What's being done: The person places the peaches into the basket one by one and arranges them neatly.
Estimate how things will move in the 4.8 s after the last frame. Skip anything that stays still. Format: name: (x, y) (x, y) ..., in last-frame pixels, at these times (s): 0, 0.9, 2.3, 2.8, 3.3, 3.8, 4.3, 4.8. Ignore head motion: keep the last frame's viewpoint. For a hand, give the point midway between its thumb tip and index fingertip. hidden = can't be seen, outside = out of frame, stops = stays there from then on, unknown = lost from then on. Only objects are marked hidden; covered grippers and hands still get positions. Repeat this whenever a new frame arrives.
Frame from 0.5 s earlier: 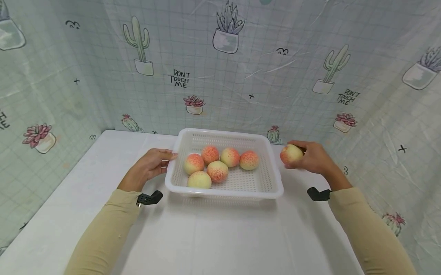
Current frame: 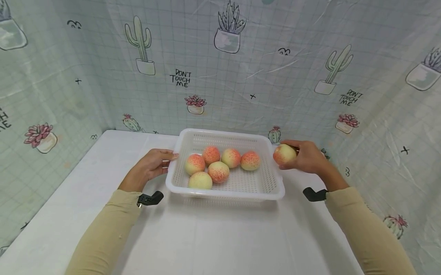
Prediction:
yellow-red peach: (285, 156) (268, 158) (244, 170) (240, 174) (238, 175) (238, 179) (241, 181) (241, 181)
right hand: (279, 155) (261, 160) (237, 172) (235, 176) (234, 177) (237, 177) (243, 164) (271, 148)

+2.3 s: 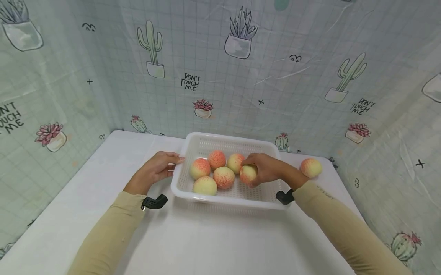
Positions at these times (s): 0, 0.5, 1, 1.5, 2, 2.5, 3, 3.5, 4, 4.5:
yellow-red peach: (249, 176) (246, 179) (243, 181) (243, 185) (246, 187) stops
right hand: (243, 178) (241, 182) (240, 182) (242, 183) (249, 170) (279, 154) (305, 154) (316, 162) (310, 165) (311, 165)

